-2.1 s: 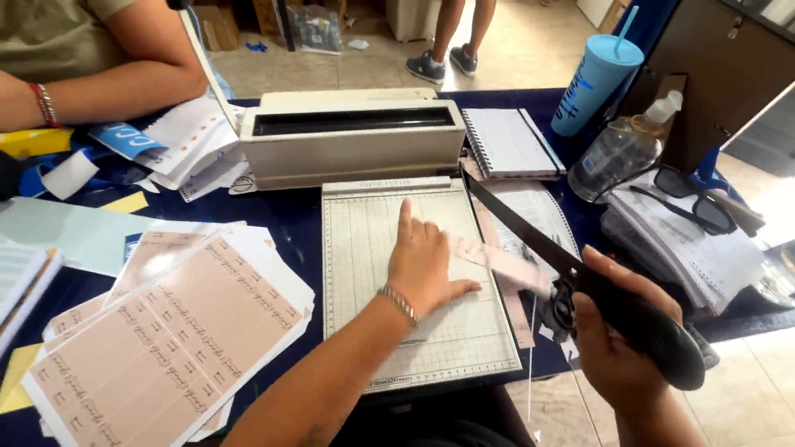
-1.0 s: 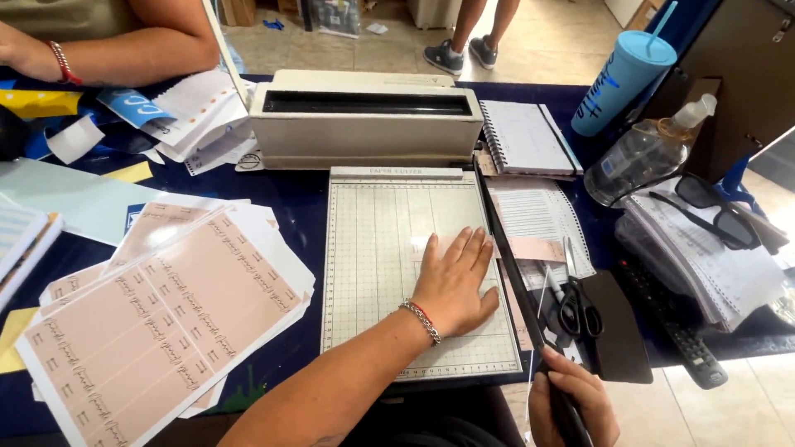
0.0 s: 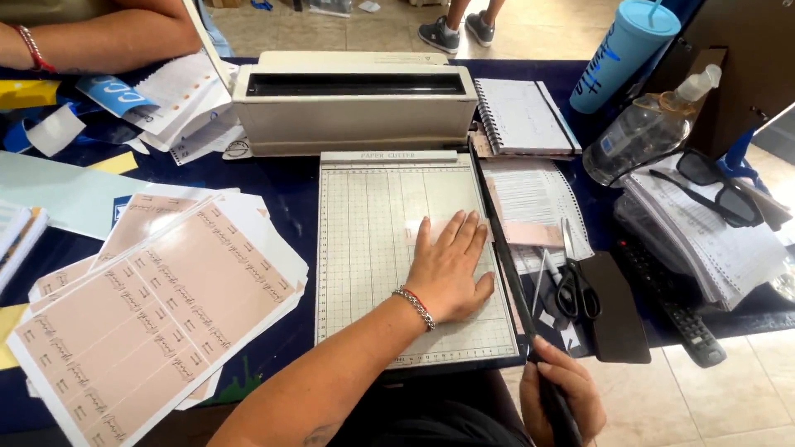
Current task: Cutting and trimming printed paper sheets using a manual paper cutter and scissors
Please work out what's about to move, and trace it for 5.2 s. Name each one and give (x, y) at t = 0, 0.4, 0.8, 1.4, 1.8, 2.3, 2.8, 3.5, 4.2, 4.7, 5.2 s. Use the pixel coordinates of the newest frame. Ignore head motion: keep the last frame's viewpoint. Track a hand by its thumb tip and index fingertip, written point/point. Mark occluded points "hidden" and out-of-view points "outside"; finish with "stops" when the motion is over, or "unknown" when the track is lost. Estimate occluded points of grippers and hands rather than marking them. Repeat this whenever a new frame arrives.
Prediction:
pink label piece: (447, 232) (448, 234) (447, 235) (467, 234) (444, 233) (421, 201) (410, 187) (398, 195) (400, 193) hidden hidden
pink label piece: (533, 235) (533, 235) (533, 235) (535, 240) (537, 214) (460, 197) (404, 185) stops
pink printed label strip: hidden hidden hidden hidden hidden hidden (503, 215) (515, 227) (573, 138) (401, 149) (420, 271)
pink printed label strip: hidden hidden hidden hidden hidden hidden hidden (521, 222) (599, 134) (338, 204) (338, 204)
left hand: (495, 275)/(485, 225) (494, 274)/(485, 224) (494, 274)/(485, 225) (463, 256)/(454, 193) (448, 283)/(443, 241) (416, 242)/(416, 205) (427, 239)/(410, 193) (442, 274)/(424, 231) (400, 237)/(399, 196) (377, 258)/(355, 214) (359, 290)/(387, 265)
right hand: (527, 365)/(542, 373) (535, 357)/(549, 364) (530, 364)/(545, 368) (545, 275)/(540, 244) (552, 219)/(546, 213) (474, 197)/(465, 185) (512, 276)/(531, 260) (510, 267)/(539, 249) (544, 182)/(555, 177) (394, 176)/(390, 173) (468, 232)/(458, 210)

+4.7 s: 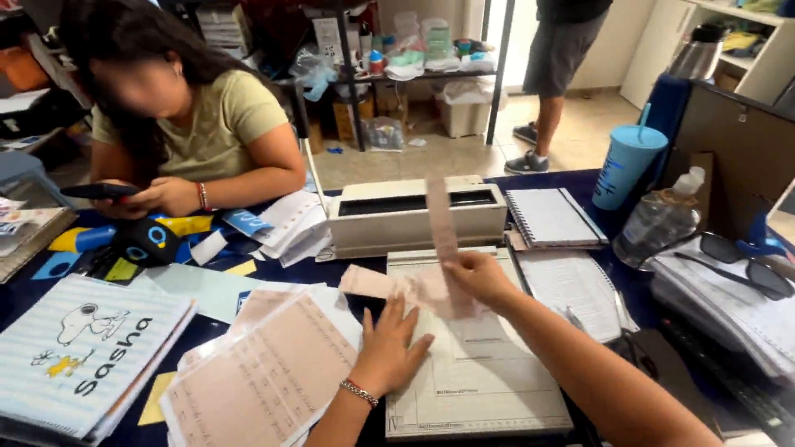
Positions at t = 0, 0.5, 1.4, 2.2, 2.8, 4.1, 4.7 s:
black paper cutter blade arm: (562, 391) (562, 391) (586, 357) (601, 305) (602, 285) (608, 293) (593, 306)
pink printed label strip: (448, 248) (471, 348) (453, 366) (511, 375) (540, 340) (542, 344) (533, 340)
left hand: (434, 333)/(415, 300) (420, 364)/(443, 341) (450, 411)/(449, 366) (526, 367)/(545, 323) (529, 274)/(524, 267) (540, 329)/(519, 276) (538, 352)/(519, 287)
right hand: (444, 268)/(441, 267) (509, 311)/(499, 294) outside/(634, 392) (644, 339)/(662, 291) (648, 308)/(658, 279) (641, 320)/(650, 287) (634, 352)/(647, 321)

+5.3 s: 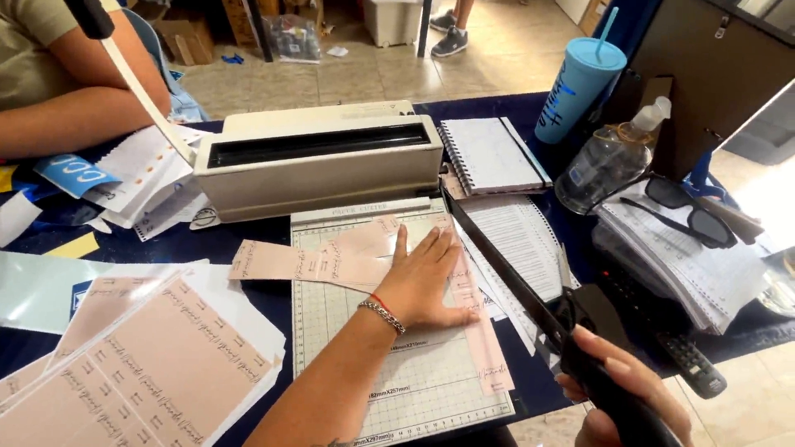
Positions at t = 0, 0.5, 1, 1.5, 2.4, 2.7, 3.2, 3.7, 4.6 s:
black paper cutter blade arm: (559, 335) (553, 340) (555, 346) (557, 344) (534, 366) (515, 382) (546, 354) (544, 338) (519, 357)
pink printed label strip: (473, 304) (475, 304) (469, 305) (472, 303) (471, 310) (475, 312) (470, 328) (464, 314) (464, 314)
right hand: (605, 407)/(613, 371) (597, 423)/(609, 379) (597, 422)/(611, 383) (597, 425)/(615, 383) outside/(572, 429) outside (579, 419)/(581, 393) (585, 403)/(585, 381) (552, 437)/(556, 429)

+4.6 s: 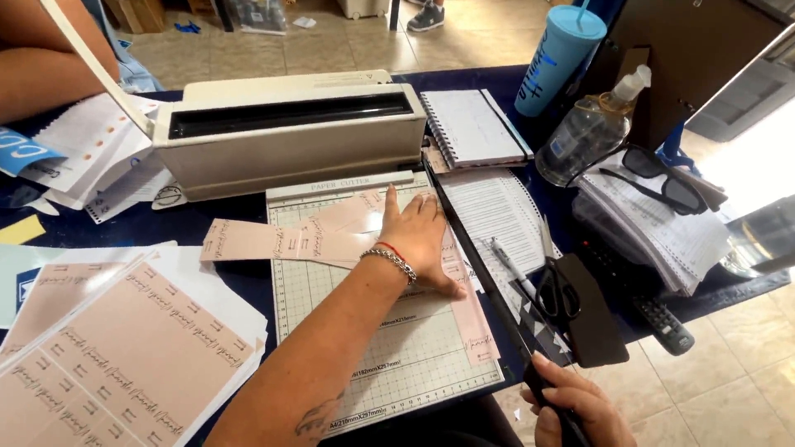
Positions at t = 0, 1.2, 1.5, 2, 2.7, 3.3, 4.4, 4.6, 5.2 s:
black paper cutter blade arm: (512, 328) (567, 322) (598, 292) (601, 271) (593, 264) (593, 266) (612, 274) (591, 296) (513, 322)
pink printed label strip: (462, 286) (502, 367) (502, 401) (455, 409) (455, 409) (455, 409) (480, 355) (480, 313) (467, 272)
left hand: (468, 301)/(443, 216) (489, 328)/(448, 264) (496, 411)/(446, 312) (467, 191)/(490, 213) (544, 408)/(603, 385) (515, 434)/(482, 411) (432, 352)/(451, 308) (468, 334)/(456, 284) (477, 308)/(459, 261)
right hand: (547, 403)/(549, 395) (576, 357)/(608, 334) (613, 291)/(634, 273) (629, 255)/(607, 240) (620, 242)/(608, 230) (621, 244)/(633, 230) (621, 253)/(607, 237) (605, 296)/(609, 284) (554, 388)/(555, 388)

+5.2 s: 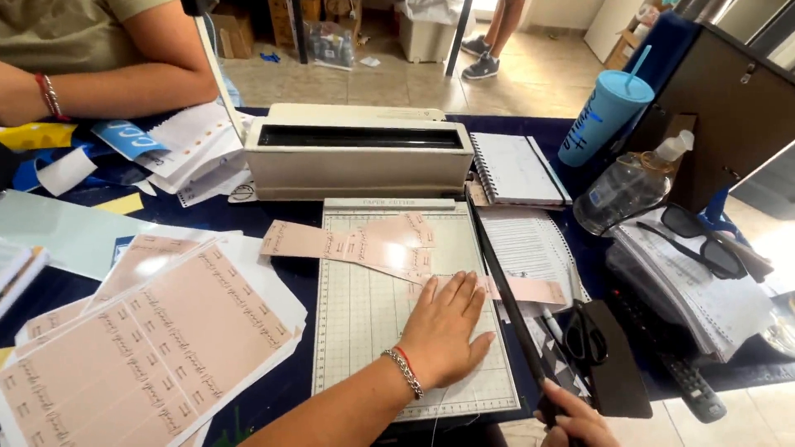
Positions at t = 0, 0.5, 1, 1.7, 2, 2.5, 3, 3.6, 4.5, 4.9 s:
black paper cutter blade arm: (527, 348) (523, 346) (521, 345) (521, 354) (519, 360) (516, 356) (513, 388) stops
pink printed label strip: (488, 288) (486, 286) (485, 284) (454, 286) (451, 287) (450, 287) (465, 295) (354, 437) (342, 229) (385, 231)
pink label piece: hidden hidden hidden (535, 292) (535, 292) (535, 292) (535, 292) (529, 256) (417, 221) (411, 223)
pink printed label strip: (342, 245) (342, 245) (342, 245) (342, 245) (342, 245) (342, 245) (342, 245) (342, 245) (353, 249) (345, 272)
left hand: (494, 334)/(482, 288) (495, 334)/(482, 285) (495, 334)/(482, 285) (493, 335)/(483, 286) (492, 332)/(483, 284) (493, 332)/(484, 283) (459, 318)/(473, 303) (347, 429)/(351, 429) (345, 253)/(338, 219) (326, 275)/(327, 267)
right hand: (561, 423)/(563, 424) (552, 431)/(556, 431) (551, 431)/(552, 431) (545, 442)/(544, 423) (550, 423)/(556, 420) (545, 428)/(551, 425) (553, 343)/(547, 318) (554, 258)/(545, 264) (449, 231)/(447, 218) (514, 309)/(510, 289)

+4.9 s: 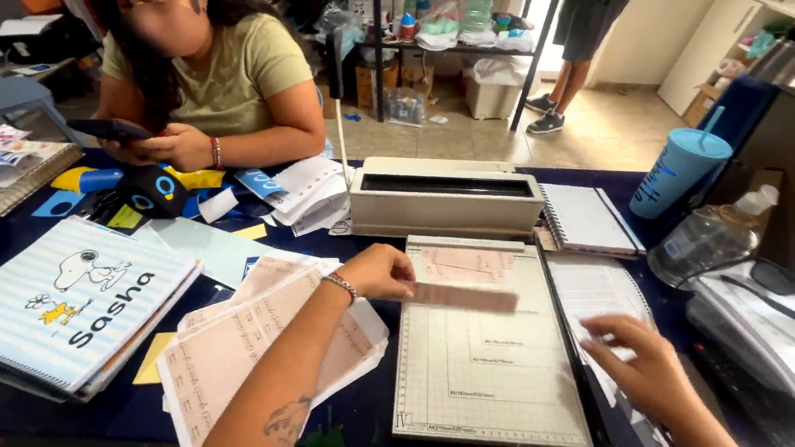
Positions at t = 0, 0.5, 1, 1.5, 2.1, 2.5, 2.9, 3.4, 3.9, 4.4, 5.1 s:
black paper cutter blade arm: (579, 379) (596, 408) (611, 420) (653, 408) (630, 391) (627, 392) (657, 351) (647, 323) (654, 276) (649, 304) (649, 327)
pink printed label strip: (429, 294) (429, 308) (465, 363) (472, 378) (472, 396) (504, 384) (530, 367) (537, 394) (560, 353) (557, 342) (558, 340)
left hand: (410, 297)/(411, 290) (408, 306)/(414, 300) (448, 343)/(460, 334) (518, 436)/(521, 397) outside/(496, 402) (551, 441)/(538, 378) (549, 412)/(557, 364) (550, 394)/(570, 359) (569, 351)/(554, 299) stops
right hand: (585, 344)/(580, 326) (617, 442)/(614, 414) outside/(628, 444) outside outside outside (683, 440)/(714, 418) (706, 427)/(729, 399) (729, 368)/(736, 358) (733, 440)/(738, 391) outside/(729, 423)

